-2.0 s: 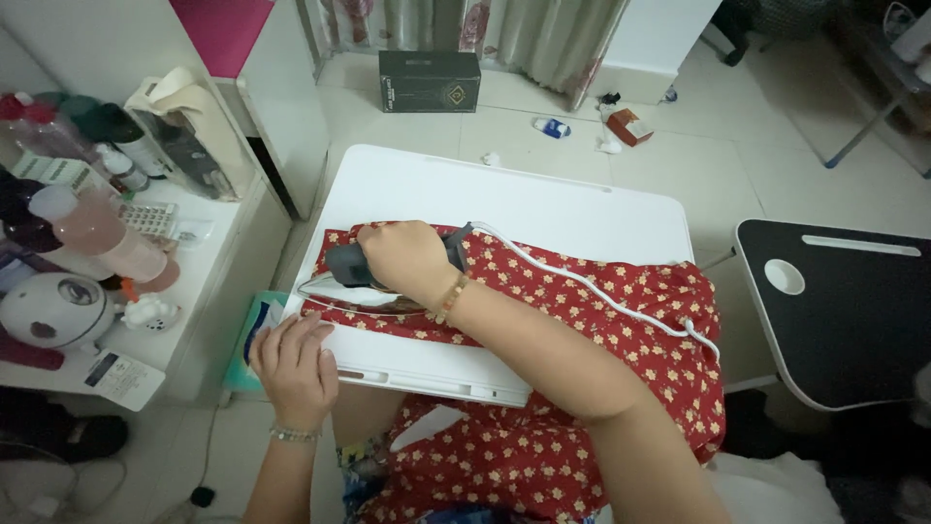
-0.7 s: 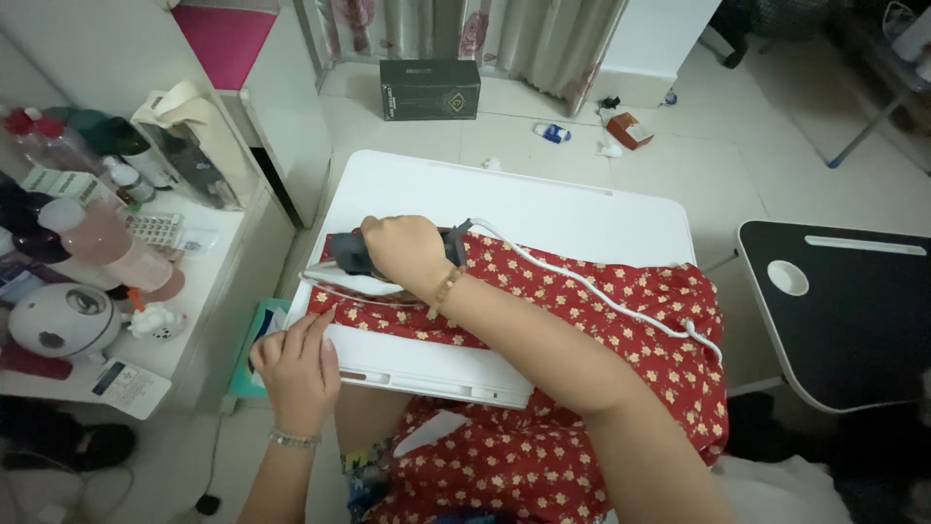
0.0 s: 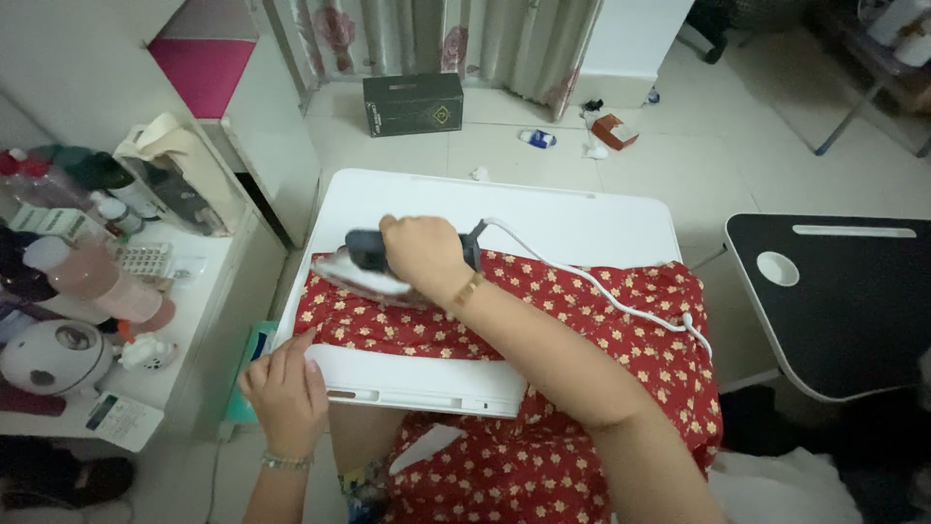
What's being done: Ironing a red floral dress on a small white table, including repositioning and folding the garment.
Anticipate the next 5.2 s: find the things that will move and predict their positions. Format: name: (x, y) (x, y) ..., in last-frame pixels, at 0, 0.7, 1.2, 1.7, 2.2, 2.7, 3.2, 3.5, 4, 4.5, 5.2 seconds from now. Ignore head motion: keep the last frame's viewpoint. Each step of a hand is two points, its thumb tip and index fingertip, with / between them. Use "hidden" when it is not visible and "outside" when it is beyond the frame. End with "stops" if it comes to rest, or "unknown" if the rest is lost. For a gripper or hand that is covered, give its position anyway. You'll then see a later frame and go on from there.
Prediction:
steam iron with dark handle: (390, 268) (423, 313) (701, 301) (909, 316) (896, 302) (891, 319) stops
red floral dress: (575, 371) (575, 371) (575, 371) (575, 371) (575, 371) (575, 371) (575, 371) (557, 361) (528, 355) (497, 356) (503, 355)
left hand: (310, 360)/(309, 333) (311, 298)/(305, 278) (337, 303)/(320, 280) (338, 311)/(330, 282) (339, 309)/(331, 280) (341, 311)/(332, 283) (324, 315)/(344, 281) (321, 304)/(319, 279) (246, 283)/(237, 269) (194, 267)/(187, 291) (372, 248)/(368, 253)
right hand: (399, 239)/(399, 238) (424, 287)/(426, 288) (720, 289)/(724, 271) (929, 342)/outside (917, 318)/outside (868, 339)/(925, 339) (664, 384)/(677, 345) (614, 373)/(621, 333) (584, 375)/(591, 328) (648, 374)/(660, 335) (687, 279)/(691, 281)

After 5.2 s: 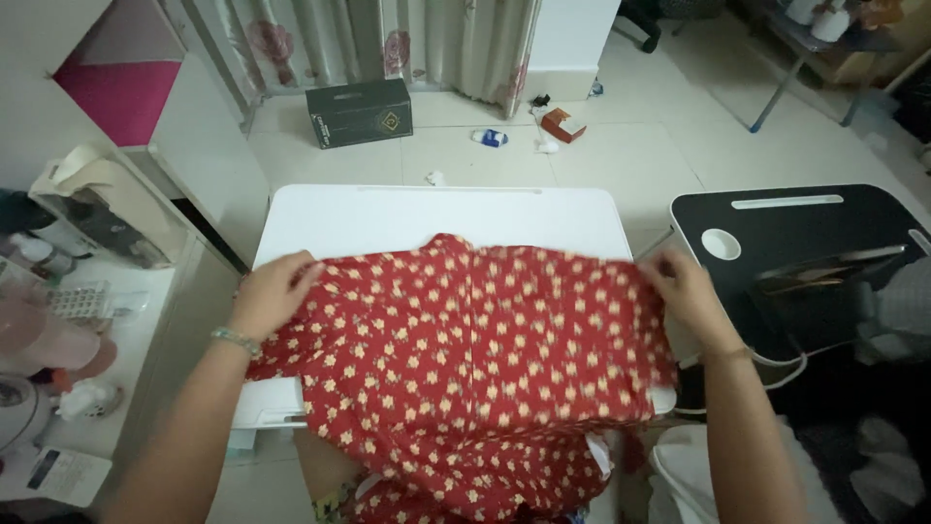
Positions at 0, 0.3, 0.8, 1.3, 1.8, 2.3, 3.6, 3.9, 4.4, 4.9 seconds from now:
red floral dress: (465, 364) (462, 355) (456, 355) (456, 355) (457, 347) (458, 347) (436, 410) stops
left hand: (323, 269)/(320, 275) (293, 272)/(280, 258) (343, 354)/(339, 314) (385, 249)/(380, 235) (427, 237)/(410, 224) (411, 223)/(414, 220) (355, 299)/(353, 275) (280, 377)/(267, 347) (276, 416)/(280, 398) (327, 422)/(327, 392)
right hand: (636, 270)/(641, 270) (606, 219)/(624, 190) (575, 351)/(580, 307) (523, 251)/(533, 231) (499, 222)/(500, 214) (502, 224)/(499, 217) (538, 310)/(537, 278) (650, 358)/(693, 318) (855, 397)/(898, 412) (814, 322)/(841, 326)

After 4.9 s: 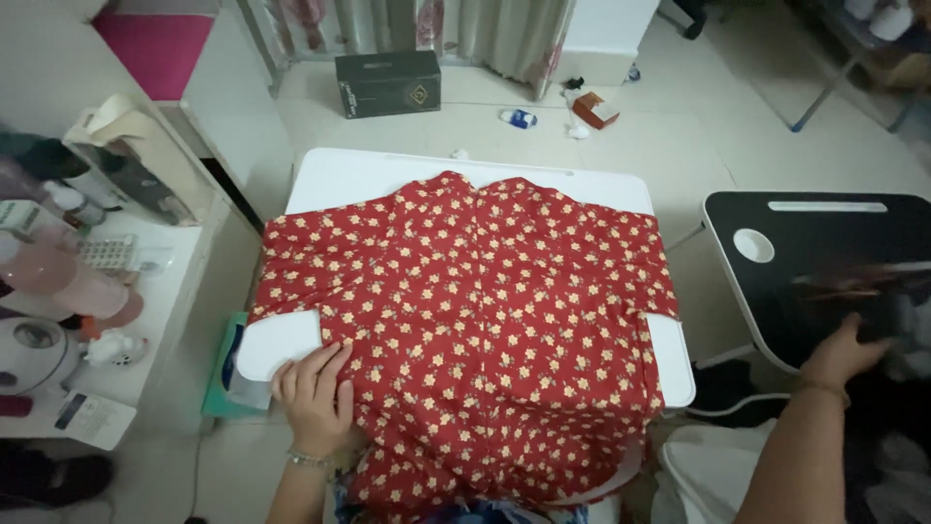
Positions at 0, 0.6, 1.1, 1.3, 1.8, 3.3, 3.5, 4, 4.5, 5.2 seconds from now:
steam iron with dark handle: (864, 303) (539, 259) (485, 277) (495, 318) (493, 302) (406, 297) (404, 311) (400, 297) (443, 311) (477, 259)
left hand: (347, 377)/(348, 348) (376, 272)/(390, 271) (411, 222)/(416, 214) (411, 222)/(417, 215) (406, 222)/(416, 215) (353, 211)/(359, 197) stops
right hand: (860, 315)/(890, 321) (546, 240)/(550, 233) (481, 262)/(483, 250) (503, 315)/(491, 296) (504, 300)/(497, 276) (402, 284)/(402, 274) (404, 302)/(401, 288) (400, 289)/(399, 274) (444, 296)/(437, 283) (471, 258)/(475, 229)

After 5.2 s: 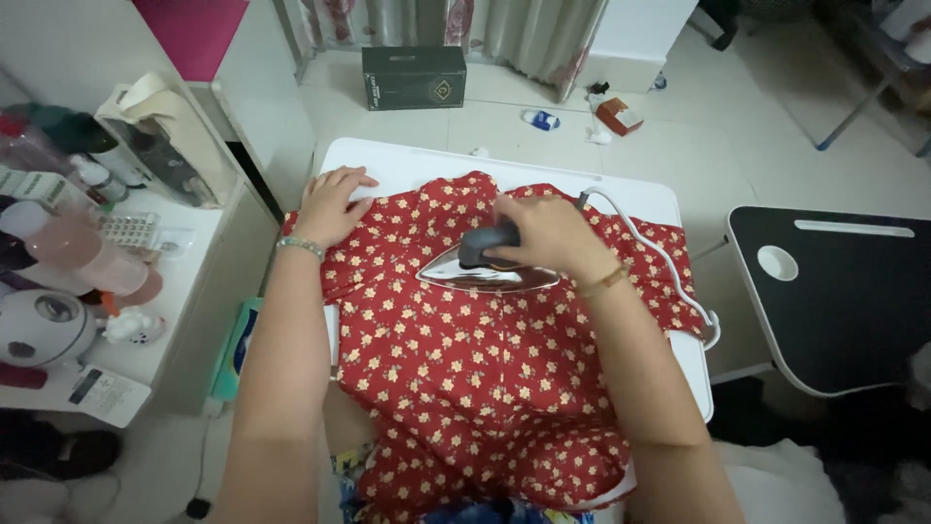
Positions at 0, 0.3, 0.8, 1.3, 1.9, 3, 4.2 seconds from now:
steam iron with dark handle: (498, 258) (494, 237) (518, 229) (512, 255) (551, 315) (905, 330) (884, 304)
left hand: (372, 199)/(375, 187) (374, 200)/(366, 198) (369, 196)/(361, 199) (370, 196)/(362, 199) (369, 197)/(360, 199) (367, 195)/(361, 200) (366, 346)/(360, 317)
right hand: (491, 256)/(498, 227) (473, 227)/(511, 216) (498, 211)/(534, 205) (494, 255)/(519, 229) (538, 326)/(557, 295) outside (628, 390)/(628, 351)

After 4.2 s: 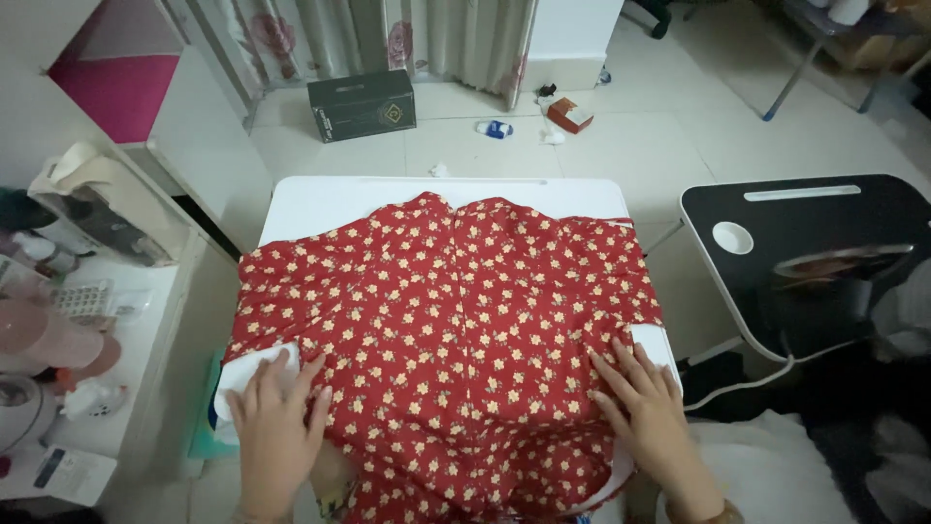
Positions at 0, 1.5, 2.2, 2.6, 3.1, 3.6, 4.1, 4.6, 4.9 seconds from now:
red floral dress: (463, 346) (463, 346) (463, 346) (463, 346) (463, 346) (460, 344) (459, 358) (463, 364) (474, 369)
small white table: (448, 291) (448, 291) (451, 313) (454, 322) (450, 340) stops
left hand: (326, 391)/(319, 362) (262, 278)/(247, 301) (227, 375)/(230, 411) (235, 377)/(221, 399) (330, 303)/(329, 270) (322, 255)/(313, 231) (301, 325)/(275, 302) (326, 455)/(327, 442) (322, 451)/(327, 450)
right hand: (596, 397)/(592, 357) (644, 323)/(667, 314) (676, 347)/(672, 354) (681, 356)/(681, 361) (565, 272)/(565, 256) (564, 224)/(568, 205) (584, 296)/(607, 270) (639, 413)/(629, 421) (683, 404)/(663, 410)

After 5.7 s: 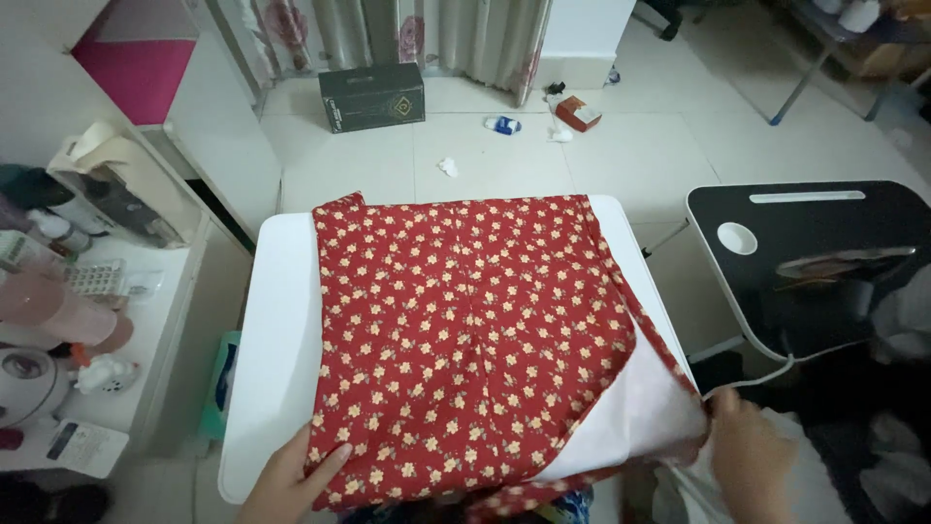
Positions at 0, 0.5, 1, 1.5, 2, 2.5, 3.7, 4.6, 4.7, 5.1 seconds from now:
left hand: (351, 437)/(340, 425) (346, 449)/(344, 430) (343, 456)/(341, 436) (341, 456)/(339, 438) (341, 454)/(341, 435) (336, 450)/(336, 439) (332, 475)/(326, 477) unknown
right hand: (733, 425)/(727, 416) (560, 470)/(544, 469) (506, 448)/(518, 430) (509, 465)/(501, 462) (511, 447)/(524, 431) (602, 495)/(586, 486) (676, 374)/(691, 376) (661, 400)/(669, 415) (671, 414)/(673, 427) (789, 353)/(840, 349)

